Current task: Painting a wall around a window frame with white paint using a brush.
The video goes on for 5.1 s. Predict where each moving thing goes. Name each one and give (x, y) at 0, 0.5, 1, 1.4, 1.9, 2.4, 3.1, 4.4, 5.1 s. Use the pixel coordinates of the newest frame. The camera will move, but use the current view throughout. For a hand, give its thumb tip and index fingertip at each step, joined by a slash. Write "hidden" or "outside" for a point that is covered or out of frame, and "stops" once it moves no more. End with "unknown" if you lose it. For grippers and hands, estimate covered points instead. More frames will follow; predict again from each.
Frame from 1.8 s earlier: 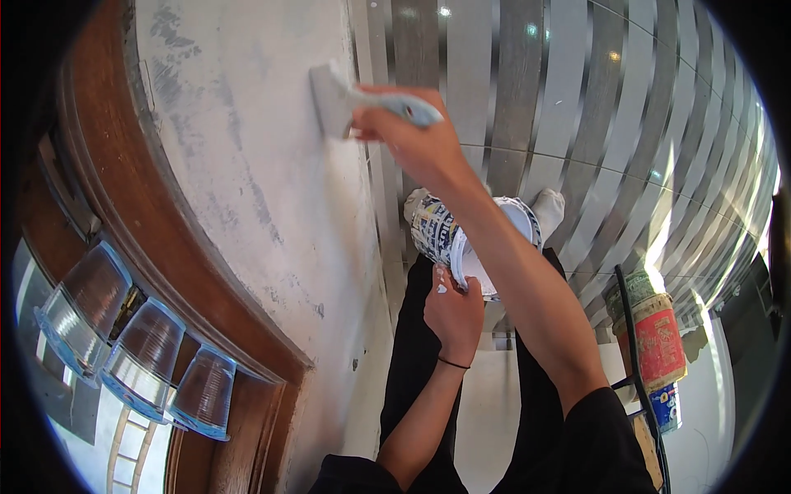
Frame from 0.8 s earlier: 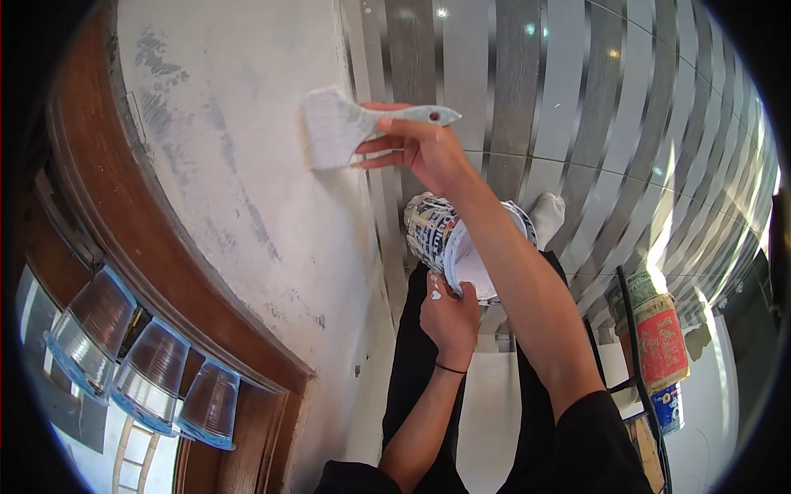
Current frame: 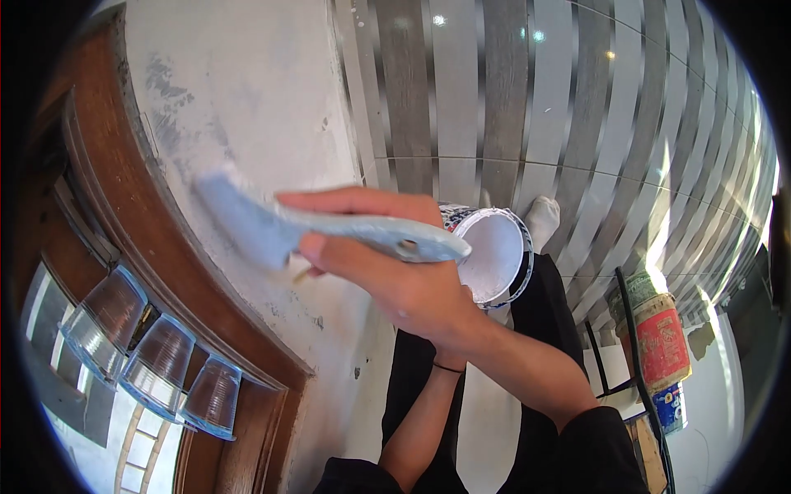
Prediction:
wide paintbrush with light blue handle: (297, 227) (339, 87) (259, 202) (390, 112) (339, 253) (373, 157) (549, 301) (512, 268) (503, 265)
printed bucket of white paint: (482, 253) (480, 246) (504, 254) (487, 257) (493, 260) (486, 257) (470, 252) (468, 252) (457, 252)
left hand: (454, 286)/(436, 281) (469, 281)/(446, 274) (468, 286)/(453, 285) (474, 287)/(451, 278) (471, 298)/(459, 297) (468, 288)/(456, 284) (451, 287)/(424, 278) (456, 286)/(441, 294) (446, 290)/(433, 298)
right hand: (312, 241)/(294, 205) (338, 91)/(338, 81) (257, 211)/(243, 188) (389, 118)/(387, 107) (361, 257)/(344, 231) (374, 156)/(369, 144) (566, 309)/(558, 285) (529, 277)/(520, 262) (513, 273)/(506, 263)

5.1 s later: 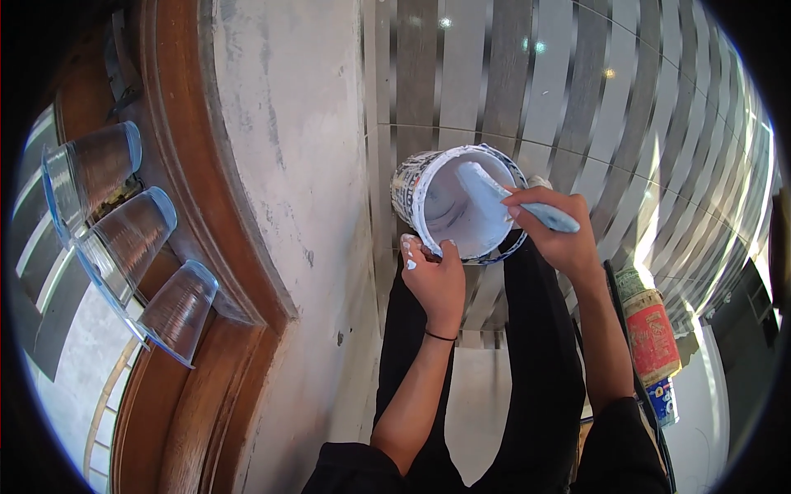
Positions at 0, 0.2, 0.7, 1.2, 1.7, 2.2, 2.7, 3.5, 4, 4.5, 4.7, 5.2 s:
wide paintbrush with light blue handle: (507, 206) (492, 206) (457, 208) (483, 198) (458, 171) (385, 158) (348, 166) (373, 120) (382, 110) (392, 114) (358, 145) (376, 69)
printed bucket of white paint: (457, 203) (461, 202) (471, 204) (455, 201) (457, 233) (468, 212) (481, 226) (493, 223) (492, 220) (493, 216) (477, 221) (474, 217)
left hand: (444, 241)/(430, 249) (445, 241)/(433, 247) (447, 243)/(434, 244) (437, 241)/(425, 246) (443, 246)/(429, 253) (455, 250)/(430, 247) (475, 258)/(453, 251) (479, 271)/(462, 261) (472, 255)/(455, 250) (473, 255)/(452, 248) (467, 267)/(451, 261) (463, 251)/(444, 255)
right hand: (516, 215)/(510, 203) (504, 211)/(500, 200) (458, 213)/(450, 205) (489, 205)/(486, 194) (489, 170)/(468, 155) (397, 157)/(386, 141) (350, 181)/(349, 148) (373, 129)/(375, 113) (389, 118)/(386, 102) (397, 121)/(394, 106) (363, 154)/(364, 132) (381, 79)/(378, 64)

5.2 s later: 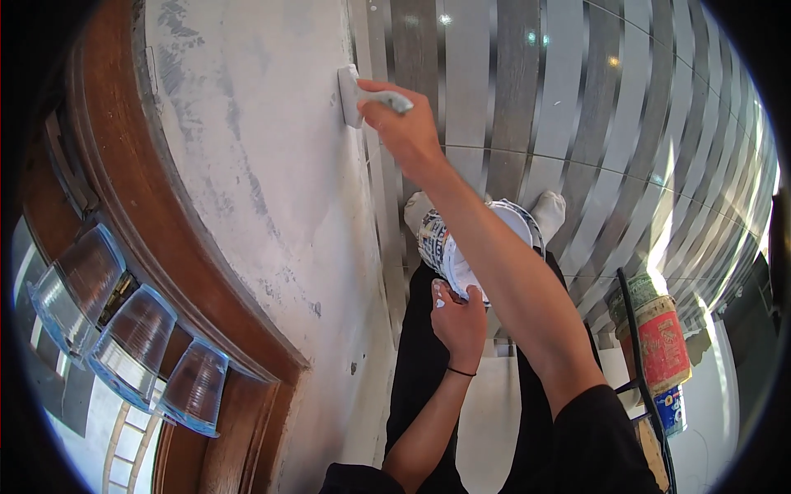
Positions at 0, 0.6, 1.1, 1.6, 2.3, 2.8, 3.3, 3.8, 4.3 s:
wide paintbrush with light blue handle: (363, 98) (368, 90) (325, 238) (362, 155) (359, 107) (361, 105) (394, 27) (340, 154) (352, 124)
printed bucket of white paint: (478, 247) (469, 238) (478, 241) (485, 248) (476, 243) (483, 242) (462, 245) (488, 243) (484, 242)
right hand: (369, 109)/(365, 91) (373, 95)/(366, 82) (340, 252)/(315, 215) (370, 157)/(363, 141) (371, 112)/(359, 98) (368, 117)/(358, 105) (383, 38)/(373, 29) (353, 168)/(339, 157) (356, 141)/(347, 134)

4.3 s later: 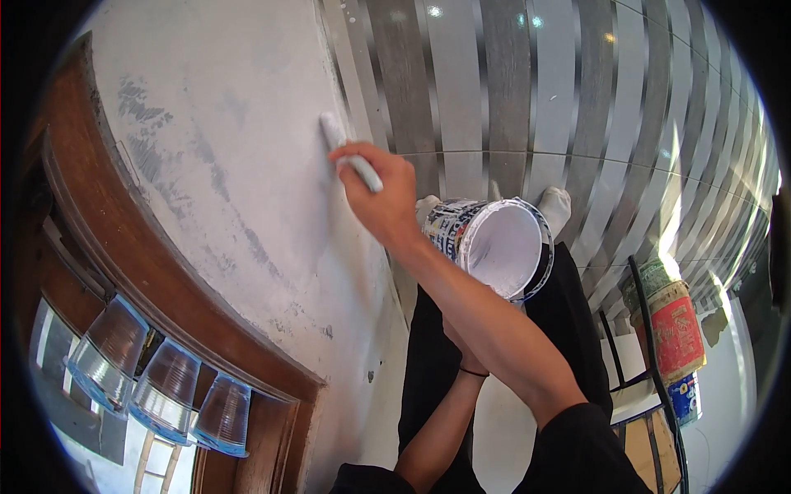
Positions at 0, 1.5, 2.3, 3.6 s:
wide paintbrush with light blue handle: (345, 151) (363, 147) (356, 206) (505, 387)
printed bucket of white paint: (491, 247) (492, 249) (493, 257) (517, 281)
left hand: (487, 298)/(470, 289) (464, 284)/(467, 286) (484, 302)/(467, 296) (490, 318)/(476, 309)
right hand: (351, 168)/(341, 161) (368, 160)/(359, 154) (362, 221)/(353, 216) (532, 411)/(527, 390)

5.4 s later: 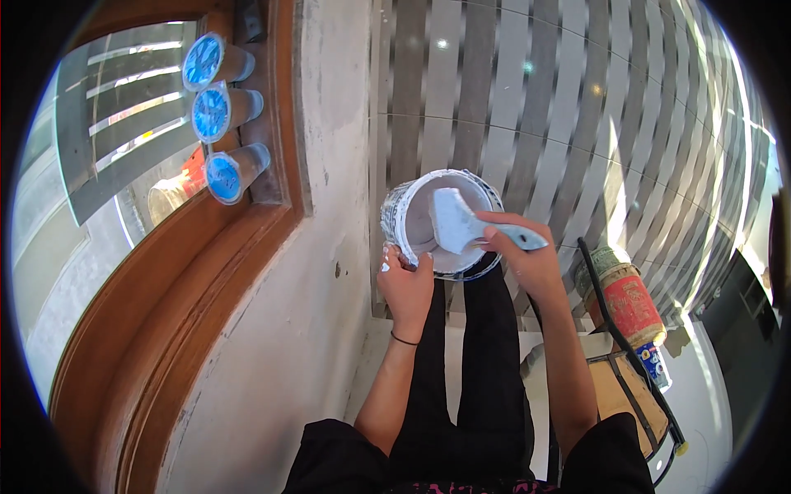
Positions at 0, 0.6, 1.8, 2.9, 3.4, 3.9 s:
wide paintbrush with light blue handle: (477, 227) (466, 203) (390, 151) (381, 119) (394, 123) (369, 182)
printed bucket of white paint: (440, 224) (426, 193) (445, 245) (438, 228) (441, 229) (456, 227)
left hand: (422, 255)/(407, 260) (406, 216)/(396, 212) (437, 267)/(421, 259) (440, 252)/(429, 252) (442, 253)/(430, 249) (445, 247)/(431, 246)
right hand: (484, 235)/(479, 217) (486, 208)/(479, 194) (397, 150)/(394, 144) (381, 122)/(379, 113) (399, 127)/(394, 118) (378, 187)/(370, 176)

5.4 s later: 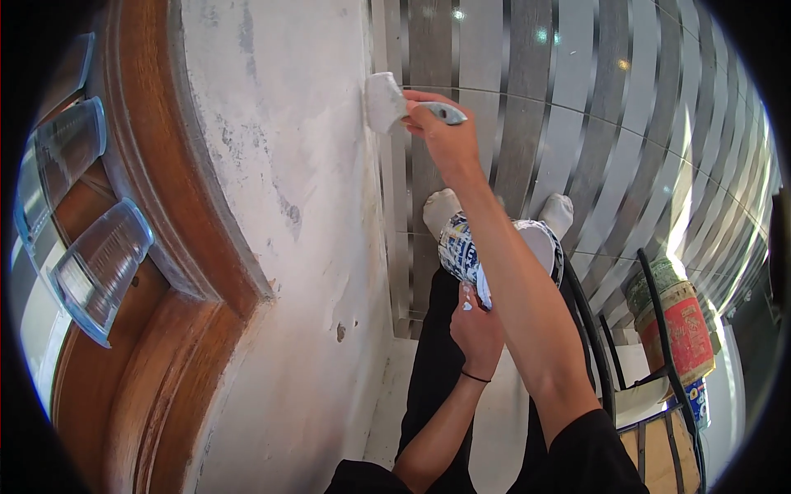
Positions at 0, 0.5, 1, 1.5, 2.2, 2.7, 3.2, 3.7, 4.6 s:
wide paintbrush with light blue handle: (405, 106) (313, 190) (361, 177) (304, 206) (325, 116) (377, 122) (333, 220) (352, 212) (342, 286)
printed bucket of white paint: (497, 258) (507, 263) (525, 264) (521, 264) (502, 256) (499, 258) (505, 259) (504, 262) (498, 262)
left hand: (487, 288)/(463, 280) (491, 294)/(479, 291) (489, 299)/(471, 290) (488, 295)/(473, 288) (475, 286)/(477, 283) (473, 282)/(472, 280) (497, 292)/(482, 284) (496, 287)/(476, 280) (488, 292)/(472, 283)
right hand: (407, 108)/(401, 100) (310, 215)/(298, 177) (376, 208)/(352, 165) (317, 225)/(296, 187) (385, 99)/(363, 88) (391, 116)/(382, 106) (327, 239)/(332, 194) (369, 211)/(350, 187) (355, 298)/(340, 257)

